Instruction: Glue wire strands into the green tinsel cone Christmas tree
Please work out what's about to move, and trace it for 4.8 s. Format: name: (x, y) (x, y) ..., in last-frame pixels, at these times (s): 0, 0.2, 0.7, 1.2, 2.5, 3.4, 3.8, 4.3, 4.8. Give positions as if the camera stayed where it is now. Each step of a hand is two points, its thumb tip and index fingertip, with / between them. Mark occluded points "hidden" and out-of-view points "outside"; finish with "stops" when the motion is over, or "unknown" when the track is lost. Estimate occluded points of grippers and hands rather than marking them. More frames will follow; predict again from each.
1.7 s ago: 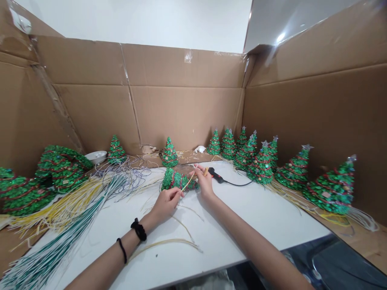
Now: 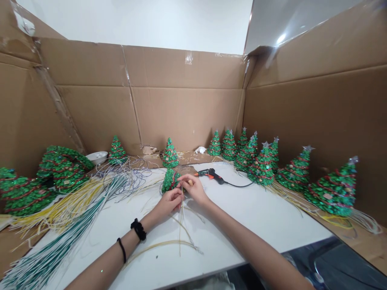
pale yellow wire strand: (182, 205) (183, 204) (185, 204) (186, 198) (187, 189) (188, 189) (188, 188) (189, 191) (188, 185)
small wooden-handled tool: (190, 182) (192, 180) (191, 180) (197, 176) (206, 171) stops
right hand: (180, 181)/(178, 180) (182, 179)/(181, 178) (183, 179)/(181, 178) (189, 173)/(188, 173) (197, 166)/(196, 166) (197, 168)/(197, 168) (197, 170)/(196, 165) (195, 170)/(195, 168) (197, 169)/(198, 162)

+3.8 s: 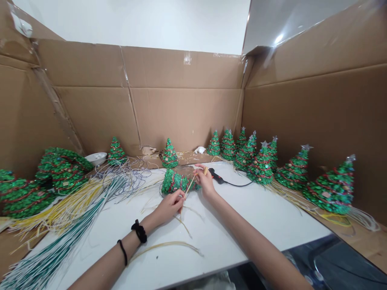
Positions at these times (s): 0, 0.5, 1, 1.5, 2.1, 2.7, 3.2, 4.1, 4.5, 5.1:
pale yellow wire strand: (188, 188) (189, 191) (188, 185) (190, 178) (197, 175) (197, 179) hidden hidden hidden hidden
small wooden-handled tool: (206, 171) (205, 172) (205, 171) (177, 199) (181, 192) stops
left hand: (184, 199)/(184, 202) (184, 200)/(185, 203) (184, 196)/(183, 199) (179, 197)/(180, 196) (181, 193)/(181, 197) (180, 191)/(182, 192) (178, 188)/(179, 190) (173, 185)/(172, 193) (173, 185)/(174, 191) (170, 183)/(170, 193)
right hand: (196, 170)/(196, 165) (195, 171)/(194, 168) (197, 169)/(197, 162) (175, 194)/(166, 191) (179, 189)/(174, 185) (184, 189)/(175, 188) (182, 188)/(176, 185) (184, 188)/(177, 189) (178, 186)/(176, 187) (179, 187)/(176, 187)

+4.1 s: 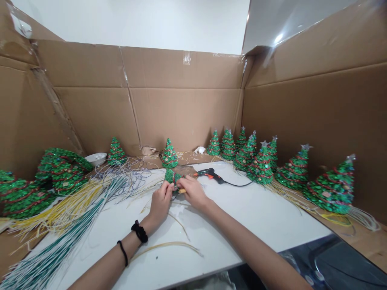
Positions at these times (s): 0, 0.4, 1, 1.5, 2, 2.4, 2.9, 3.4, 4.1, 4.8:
green tinsel cone tree: (173, 179) (173, 179) (173, 179) (173, 182) (174, 183) (174, 183) (174, 183) (174, 183) (173, 183) (181, 189)
small wooden-handled tool: (181, 191) (181, 191) (182, 191) (185, 188) (187, 186) (185, 188) (185, 186) (185, 185) (184, 186) (187, 177)
left hand: (172, 185)/(172, 193) (173, 185)/(173, 191) (170, 184)/(170, 193) (166, 180)/(168, 177) (171, 184)/(169, 180) (170, 183)/(167, 180) (167, 182)/(168, 183) (167, 182)/(169, 184) (169, 182)/(171, 186) (158, 181)/(157, 183)
right hand: (184, 188)/(177, 189) (178, 186)/(176, 188) (178, 187)/(175, 187) (178, 184)/(178, 184) (181, 181)/(180, 182) (180, 185)/(178, 186) (180, 182)/(179, 183) (181, 183)/(179, 183) (180, 182)/(179, 183) (186, 175)/(183, 175)

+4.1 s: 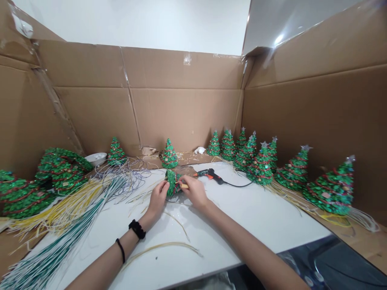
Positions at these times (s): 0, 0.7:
green tinsel cone tree: (174, 183) (171, 191)
small wooden-handled tool: (184, 186) (187, 177)
left hand: (169, 183)/(171, 187) (158, 181)/(157, 184)
right hand: (180, 183)/(179, 184) (186, 176)/(183, 176)

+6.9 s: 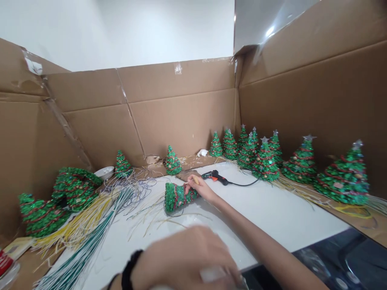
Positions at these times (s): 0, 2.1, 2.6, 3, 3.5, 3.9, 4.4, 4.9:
green tinsel cone tree: (179, 197) (182, 183) (184, 183) (181, 182) (180, 183) (177, 183) (175, 185) (173, 179)
small wooden-handled tool: (196, 180) hidden hidden hidden (182, 170) (179, 174) (174, 180) (175, 182)

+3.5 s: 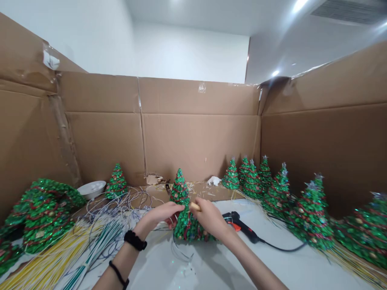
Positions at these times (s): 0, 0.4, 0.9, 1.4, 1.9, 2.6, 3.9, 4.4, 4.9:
green tinsel cone tree: (191, 226) (187, 226) (183, 228) (180, 217) (180, 216) (182, 213) (190, 229) (193, 226) (191, 225)
pale yellow wire strand: hidden hidden (224, 217) (216, 217) hidden hidden hidden hidden hidden
small wooden-handled tool: (195, 206) (189, 211) (183, 220) (182, 222) (182, 221) (191, 212) (192, 212) (198, 208) (191, 213)
left hand: (188, 207)/(182, 216) (187, 208)/(183, 216) (186, 208)/(182, 218) (184, 211)/(178, 216) (186, 220)/(183, 221) (181, 221)/(177, 222) (176, 221)/(175, 222) (181, 220)/(180, 222) (181, 220)/(183, 222)
right hand: (195, 208)/(194, 212) (192, 211)/(191, 212) (194, 214)/(187, 212) (192, 212)/(183, 206) (190, 213)/(181, 202) (200, 214)/(192, 206) (198, 215)/(191, 214) (200, 210)/(199, 212) (194, 211)/(191, 212)

